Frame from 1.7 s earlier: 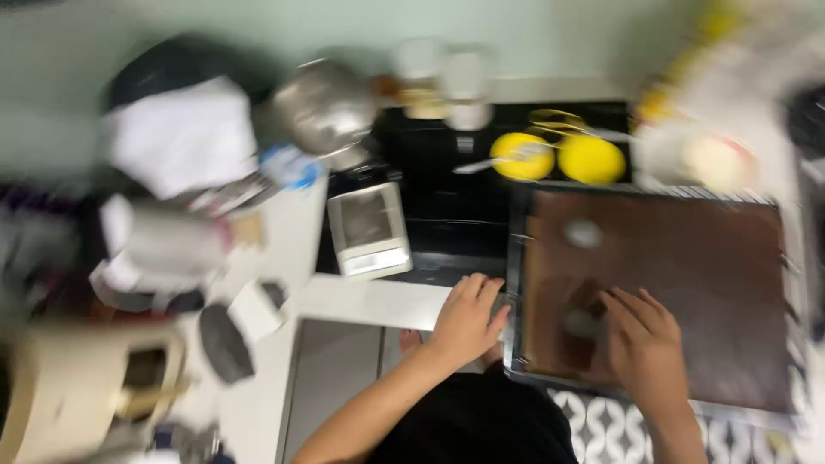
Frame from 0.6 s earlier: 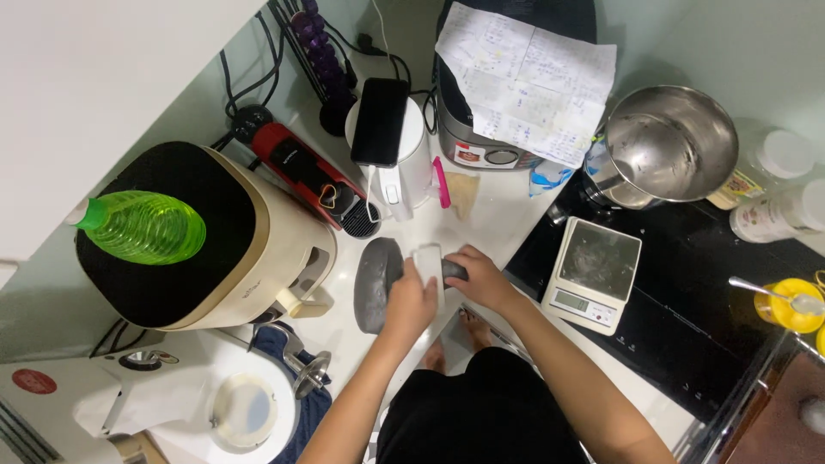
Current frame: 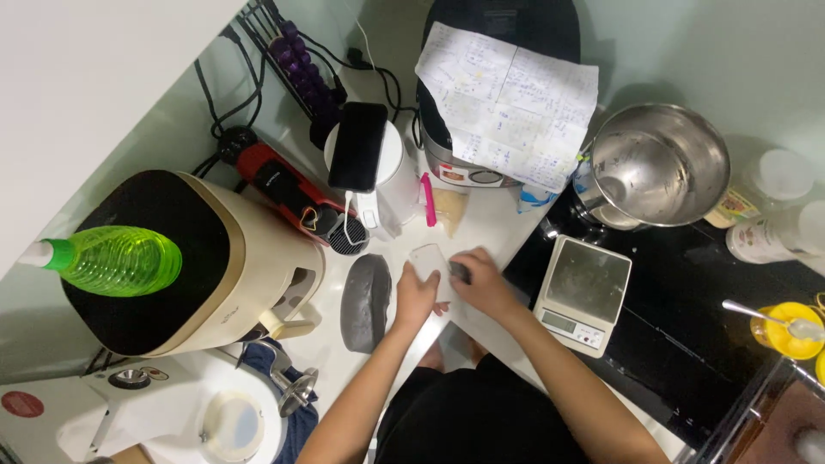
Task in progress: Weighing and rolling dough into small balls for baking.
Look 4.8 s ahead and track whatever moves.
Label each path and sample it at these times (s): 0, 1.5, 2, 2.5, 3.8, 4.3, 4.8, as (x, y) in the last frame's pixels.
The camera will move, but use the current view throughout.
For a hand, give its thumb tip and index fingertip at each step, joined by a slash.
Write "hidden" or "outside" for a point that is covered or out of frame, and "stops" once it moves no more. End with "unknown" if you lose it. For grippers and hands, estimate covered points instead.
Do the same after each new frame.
white plastic dough scraper: (429, 268) (424, 296) (436, 294) (436, 294) (426, 310) (430, 276) (423, 301)
gray dough portion: (459, 272) (614, 277) stops
left hand: (437, 276)/(426, 273) (420, 309)/(401, 295) (432, 304)/(416, 285) (431, 300)/(413, 284) (419, 317)/(408, 310) (432, 286)/(420, 279) (417, 307)/(405, 296)
right hand: (452, 283)/(452, 262) (436, 295)/(440, 283) (507, 282)/(509, 264) (471, 287)/(469, 267) (586, 288)/(593, 266) (443, 292)/(436, 269) (439, 295)/(438, 287)

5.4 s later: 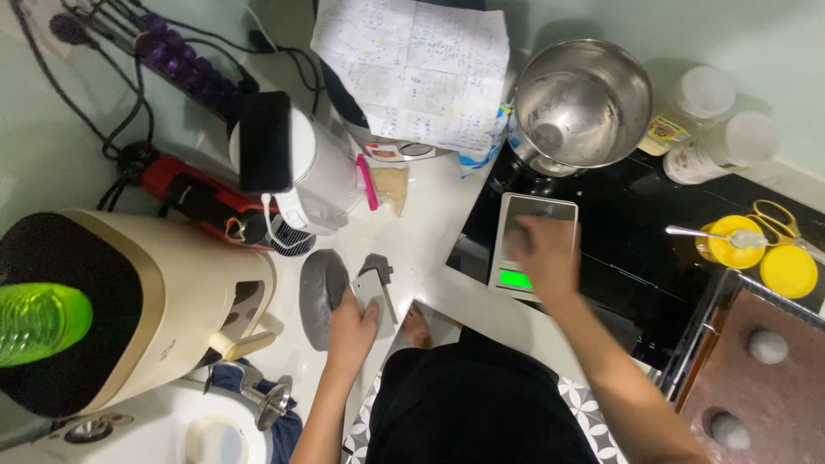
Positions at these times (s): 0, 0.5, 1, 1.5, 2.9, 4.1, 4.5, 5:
white plastic dough scraper: (371, 296) (383, 265) (362, 298) (363, 303) (357, 302) (374, 293) (379, 282) (366, 281)
gray dough portion: (522, 240) (522, 240) (522, 240) (522, 240) (522, 240) (522, 240) (522, 240) (548, 235)
left hand: (375, 300)/(362, 288) (388, 277)/(374, 267) (367, 298)/(357, 286) (368, 306)/(358, 293) (361, 299)/(354, 295) (375, 293)/(366, 287) (383, 285)/(365, 277) (369, 279)/(343, 274)
right hand: (518, 236)/(519, 223) (401, 269)/(389, 248) (398, 273)/(394, 265) (480, 242)/(476, 225) (478, 237)/(479, 223) (396, 275)/(392, 266) (398, 273)/(394, 266) (530, 231)/(534, 213)

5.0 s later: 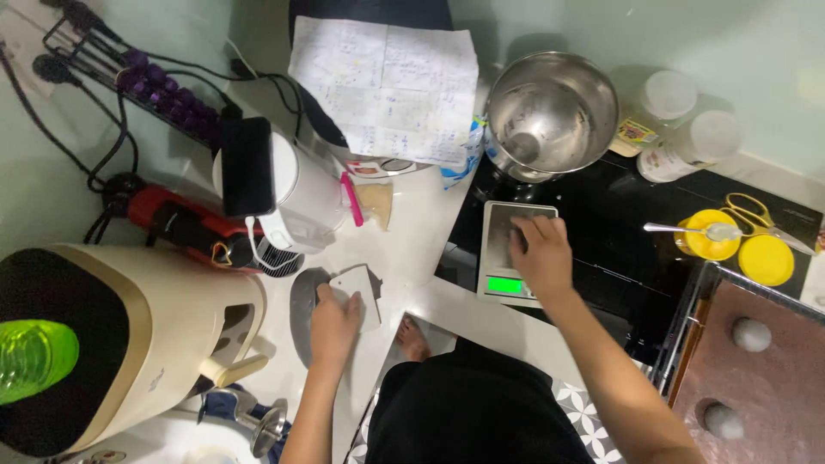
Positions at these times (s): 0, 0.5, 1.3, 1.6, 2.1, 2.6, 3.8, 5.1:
gray dough portion: (521, 237) hidden hidden hidden outside hidden outside outside
left hand: (357, 294)/(331, 290) (533, 255)/(537, 226) (614, 403)/(636, 373) outside outside outside outside outside
right hand: (511, 236)/(513, 218) (549, 257)/(565, 232) (692, 324)/(578, 269) (760, 410)/(625, 327) outside outside outside outside

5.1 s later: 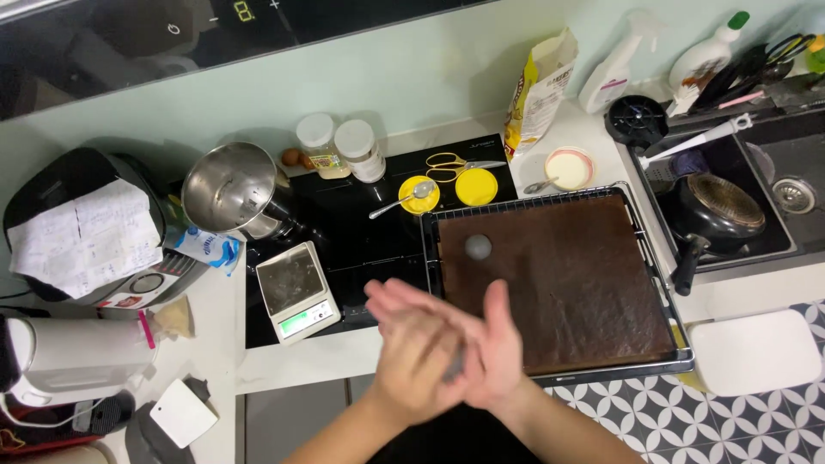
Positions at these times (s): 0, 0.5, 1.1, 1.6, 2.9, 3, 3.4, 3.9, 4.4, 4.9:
gray dough portion: (454, 363) (469, 370) (487, 378) hidden hidden (456, 342) (460, 346) (465, 350) (470, 355) (501, 394)
left hand: (495, 381)/(490, 371) (493, 369)/(483, 357) (506, 381)/(495, 367) (507, 367)/(501, 358) (506, 383)/(496, 365) (509, 389)/(497, 371) (510, 372)/(508, 358) (504, 361)/(495, 344) (507, 363)/(500, 347) (521, 388)/(513, 379)
right hand: (514, 277)/(394, 279) (520, 263)/(397, 269) (530, 275)/(407, 270) (514, 283)/(398, 281) (535, 273)/(414, 274) (531, 278)/(411, 280) (523, 280)/(401, 284) (527, 285)/(408, 287) (547, 275)/(423, 272) (550, 284)/(420, 281)

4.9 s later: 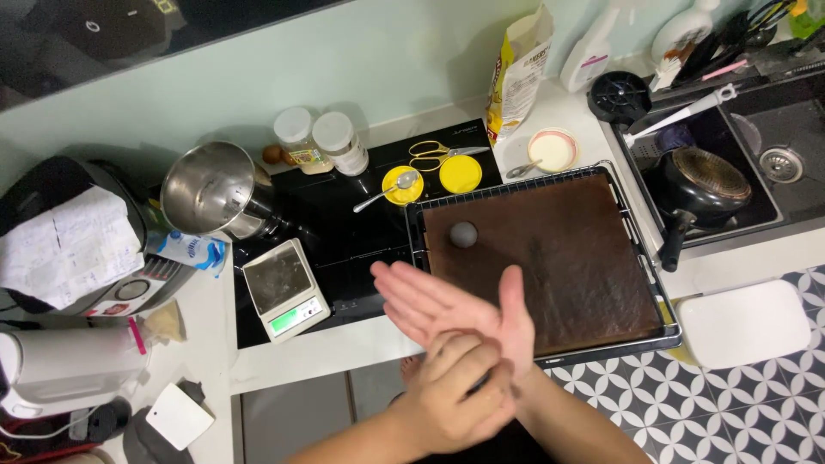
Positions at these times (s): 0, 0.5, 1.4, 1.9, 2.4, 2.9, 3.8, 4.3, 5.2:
gray dough portion: (478, 382) hidden hidden (464, 354) (467, 368) hidden hidden (504, 317) (532, 228)
left hand: (500, 375)/(491, 366) (502, 365)/(490, 348) (505, 367)/(497, 356) (489, 349)/(483, 341) (497, 368)/(490, 349) (511, 370)/(503, 350) (523, 355)/(517, 336) (526, 345)/(505, 279) (538, 240)/(537, 216)
right hand: (523, 269)/(393, 274) (496, 274)/(384, 281) (505, 271)/(389, 278) (514, 271)/(397, 276) (523, 262)/(399, 270) (511, 267)/(386, 274) (534, 255)/(408, 262) (545, 244)/(448, 251) (558, 291)/(555, 280)

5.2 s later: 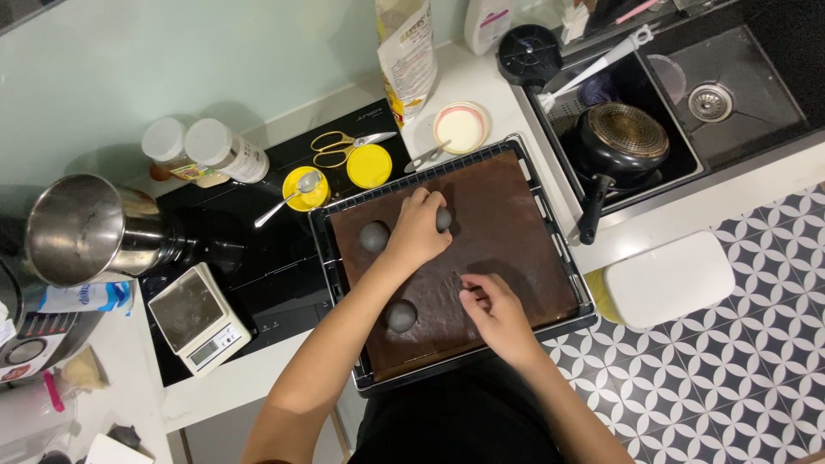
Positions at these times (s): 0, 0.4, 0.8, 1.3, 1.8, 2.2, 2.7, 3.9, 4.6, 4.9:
white plastic dough scraper: (116, 452) (116, 452) (116, 452) (116, 452) (116, 452) (105, 455) outside outside (97, 460) (124, 452)
gray dough chunk: (125, 436) (125, 436) (125, 436) (125, 436) (125, 436) (125, 436) (116, 448) (188, 316) stops
small gray dough scrap: hidden hidden hidden hidden hidden hidden hidden outside (82, 461) (105, 447)
left hand: (446, 234)/(442, 208) (436, 242)/(453, 195) (437, 237)/(441, 206) (427, 295)/(418, 273) (195, 450)/(194, 442) outside outside outside outside outside
right hand: (464, 292)/(464, 278) (466, 313)/(468, 291) (465, 315)/(466, 293) (491, 214)/(479, 193) (474, 190)/(473, 184) (102, 439)/(98, 434) outside (81, 441)/(59, 449) (99, 463)/(84, 457) (118, 441)/(110, 438)

